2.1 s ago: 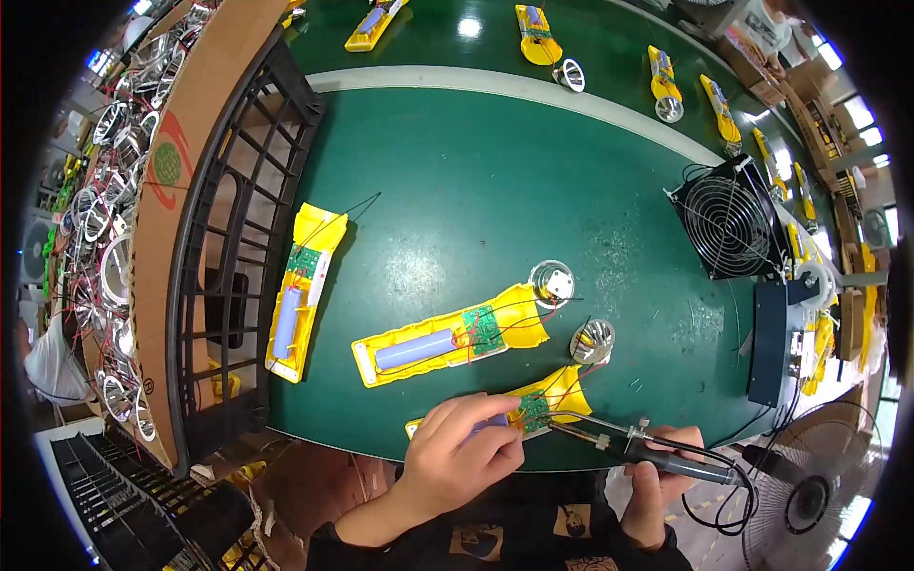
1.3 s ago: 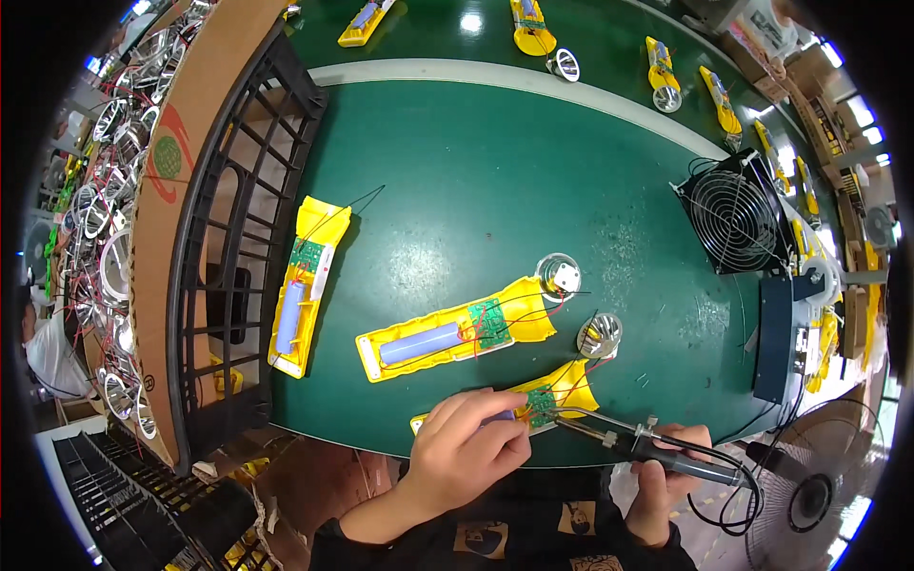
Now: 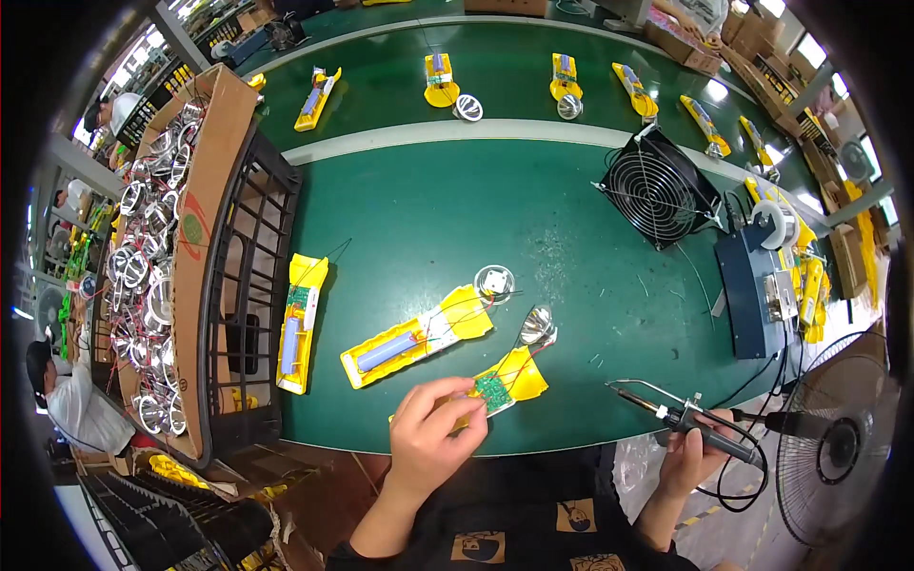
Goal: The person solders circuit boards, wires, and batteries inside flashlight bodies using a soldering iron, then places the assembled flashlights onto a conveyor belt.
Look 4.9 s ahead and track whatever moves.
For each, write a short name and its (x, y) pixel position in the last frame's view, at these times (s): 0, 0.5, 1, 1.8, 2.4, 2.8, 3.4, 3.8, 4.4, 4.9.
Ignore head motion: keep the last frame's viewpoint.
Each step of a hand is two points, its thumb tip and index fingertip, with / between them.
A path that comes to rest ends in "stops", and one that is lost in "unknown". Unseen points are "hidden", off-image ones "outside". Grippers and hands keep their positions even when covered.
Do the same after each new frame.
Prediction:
soldering iron with solder feeder: (691, 427) (687, 420) (686, 420) (656, 419) (623, 416) (621, 415) (620, 417) (643, 414) (665, 421) (664, 404)
left hand: (474, 407)/(473, 400) (444, 485)/(470, 466) (425, 494)/(438, 480) (473, 432)/(469, 427) (475, 426)/(475, 420) (480, 427)/(474, 421) (479, 426)/(473, 419) (479, 424)/(473, 418) (468, 420)/(465, 415) (463, 419)/(457, 377)
right hand: (694, 430)/(703, 414) (691, 422)/(701, 412) (689, 422)/(699, 408) (659, 424)/(669, 405) (613, 424)/(629, 403) (611, 423)/(626, 403) (609, 423)/(628, 402) (646, 421)/(664, 400) (671, 426)/(677, 409) (666, 407)/(675, 393)

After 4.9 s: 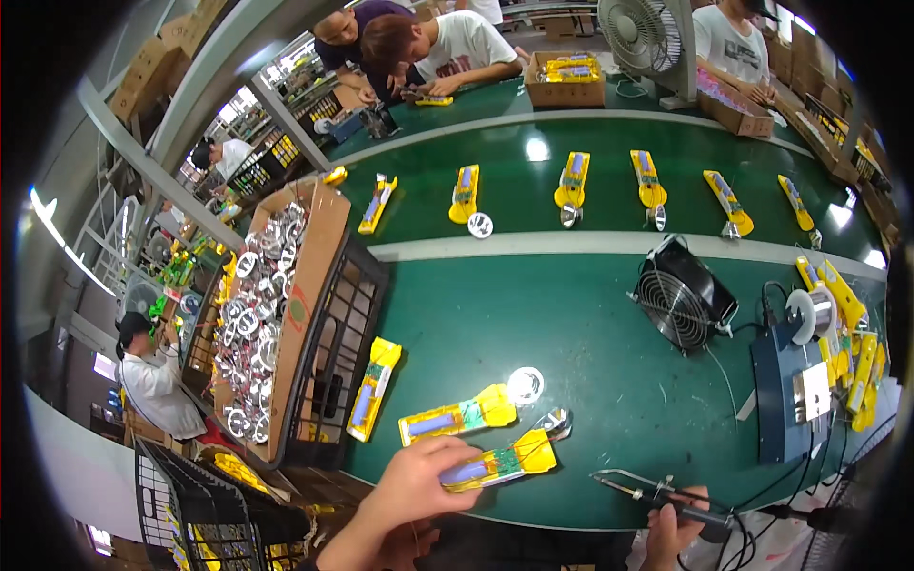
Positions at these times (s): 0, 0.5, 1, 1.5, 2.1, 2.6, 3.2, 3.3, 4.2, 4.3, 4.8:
soldering iron with solder feeder: (668, 502) (648, 482) (660, 485) (672, 489) (721, 557) (701, 533) (680, 532) (679, 530) (663, 520) (639, 521) (599, 521)
yellow flashlight body with battery and reflector: (493, 465) (427, 155) (432, 186) (404, 205) stops
yellow flashlight body with battery and reflector: (464, 194) (464, 194) (464, 194) (496, 189) (537, 463) (535, 458) (484, 478) (484, 477) (480, 471) stops
left hand: (474, 483)/(475, 451) (432, 170)/(418, 167) (449, 184)/(433, 188) (491, 210)/(483, 188) (536, 456)/(557, 461) (536, 488)/(513, 440) (487, 484)/(491, 473) (491, 483)/(493, 474) (496, 496)/(491, 491) stops
right hand: (667, 505)/(684, 493) (664, 502)/(670, 493) (667, 503)/(673, 497) (670, 499)/(677, 488) (718, 568)/(729, 549) (698, 532)/(709, 520) (679, 532)/(696, 520) (679, 531)/(695, 520) (661, 521)/(684, 505) (643, 525)/(667, 513) (585, 528)/(617, 510)

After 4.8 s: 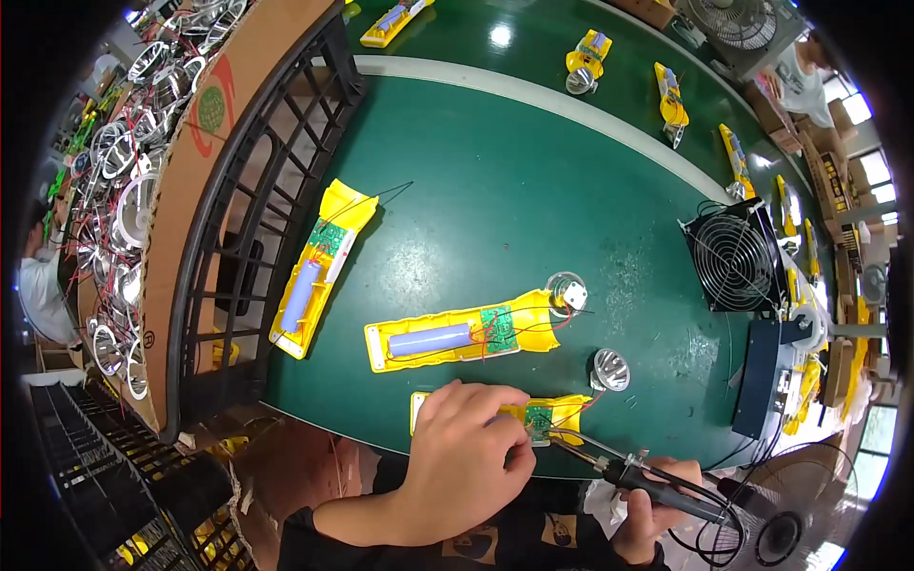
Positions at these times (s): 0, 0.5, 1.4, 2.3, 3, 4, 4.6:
soldering iron with solder feeder: (640, 481) (633, 477) (635, 480) (676, 501) (680, 507) (644, 490) (641, 487)
left hand: (517, 447)/(511, 447) (519, 446)/(513, 445) (520, 442)/(511, 443) (502, 450)/(507, 438) (445, 468)/(459, 452) (505, 446)/(508, 446) (506, 450)/(508, 446)
right hand: (630, 491)/(655, 469) (624, 489)/(651, 464) (620, 491)/(648, 465) (687, 516)/(694, 492) (686, 523)/(709, 492) (635, 500)/(661, 480) (633, 498)/(655, 476)

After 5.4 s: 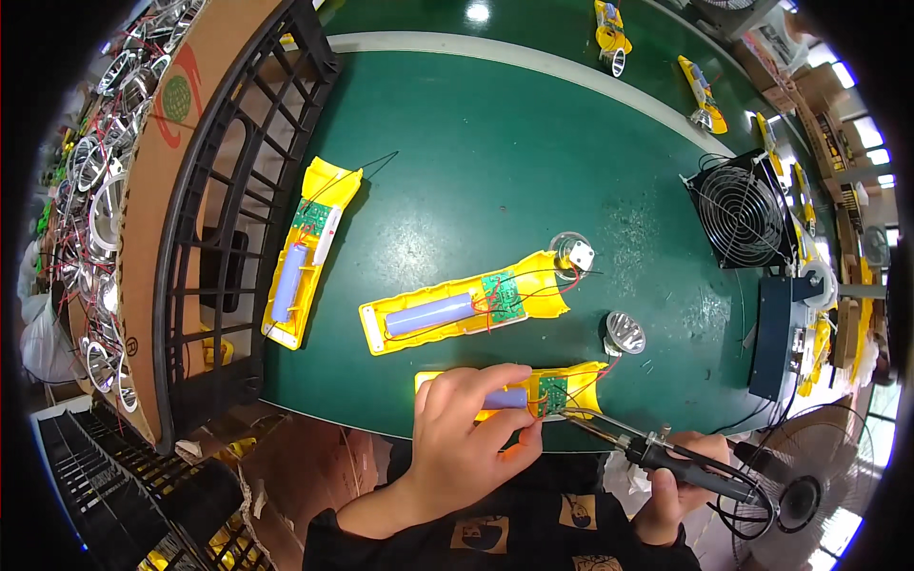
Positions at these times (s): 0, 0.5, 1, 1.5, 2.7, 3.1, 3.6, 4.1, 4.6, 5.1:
soldering iron with solder feeder: (664, 460) (681, 467) (661, 461) (656, 462) (658, 462) (662, 465) (652, 460) (651, 460) (662, 466) (662, 469)
right hand: (653, 470)/(677, 447) (674, 480)/(700, 454) (652, 470)/(675, 447) (636, 469)/(658, 444) (648, 476)/(670, 450) (651, 472)/(676, 447) (629, 469)/(654, 447) (635, 469)/(663, 447) (645, 478)/(674, 453) (651, 480)/(675, 458)

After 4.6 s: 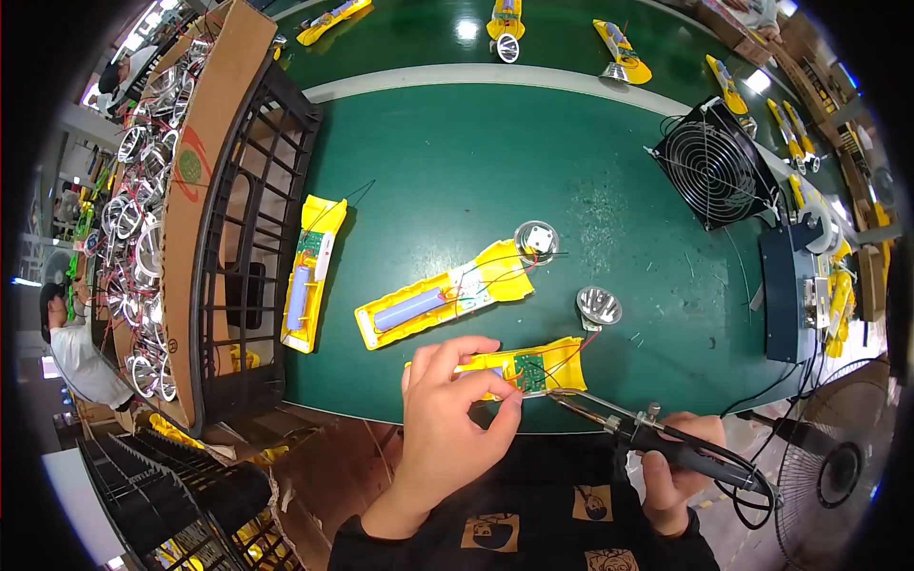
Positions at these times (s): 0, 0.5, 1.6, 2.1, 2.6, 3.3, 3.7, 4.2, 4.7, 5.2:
soldering iron with solder feeder: (657, 440) (661, 445) (705, 365) hidden hidden (739, 371) (740, 376) (746, 369) stops
yellow flashlight body with battery and reflector: (497, 373) (498, 373) (409, 60) (380, 40) (363, 37) stops
yellow flashlight body with battery and reflector: (506, 17) (506, 17) (506, 17) (506, 17) (492, 13) (574, 330) (568, 332) (568, 332) (568, 332) (485, 369)
yellow flashlight body with battery and upturned reflector: (444, 295) (444, 295) (444, 295) (444, 295) (444, 295) (444, 295) (444, 295) (434, 295) (373, 280) (373, 280)
left hand: (508, 398)/(505, 396) (509, 397)/(508, 393) (439, 61)/(410, 52) (406, 37)/(376, 34) (492, 39)/(472, 25) (579, 309)/(611, 306) (603, 374)/(567, 308) (455, 326)/(438, 273) (559, 376)/(507, 333) (457, 406)/(465, 368)
right hand: (640, 454)/(670, 425) (650, 457)/(676, 432) (719, 386)/(714, 379) (702, 385)/(711, 371) (731, 365)/(726, 363) (740, 361)/(740, 357) (742, 366)/(744, 360) (748, 365)/(748, 361) stops

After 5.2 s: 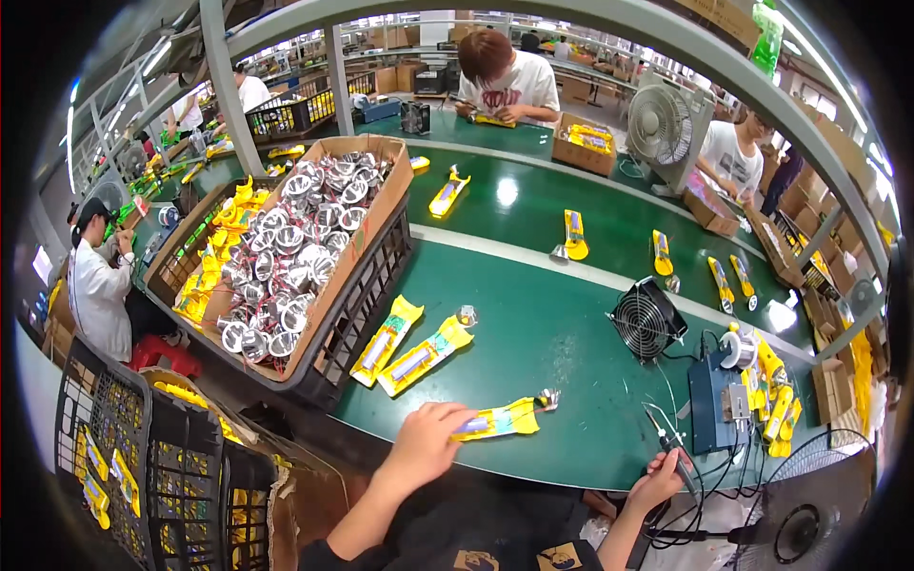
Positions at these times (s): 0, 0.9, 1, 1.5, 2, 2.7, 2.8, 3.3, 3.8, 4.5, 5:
soldering iron with solder feeder: (673, 451) (674, 456) (676, 458) (684, 460) (626, 461) (575, 459) (574, 460) (573, 460) (569, 442) (629, 471) (617, 474)
left hand: (460, 444)/(473, 416) (483, 430)/(480, 424) (482, 431)/(479, 424) (487, 438)/(483, 430) (490, 440)/(489, 428) (481, 438)/(477, 432) (479, 438)/(477, 433) (479, 437)/(477, 432) (479, 437)/(477, 433) (465, 441)/(465, 434) (424, 476)/(430, 467)
right hand: (677, 450)/(676, 450) (679, 454)/(678, 453) (678, 454)/(678, 454) (686, 459)/(685, 455) (626, 458)/(635, 462) (571, 459)/(592, 456) (568, 460)/(591, 457) (567, 460)/(584, 461) (567, 441)/(586, 439) (637, 468)/(644, 469) (623, 471)/(630, 473)

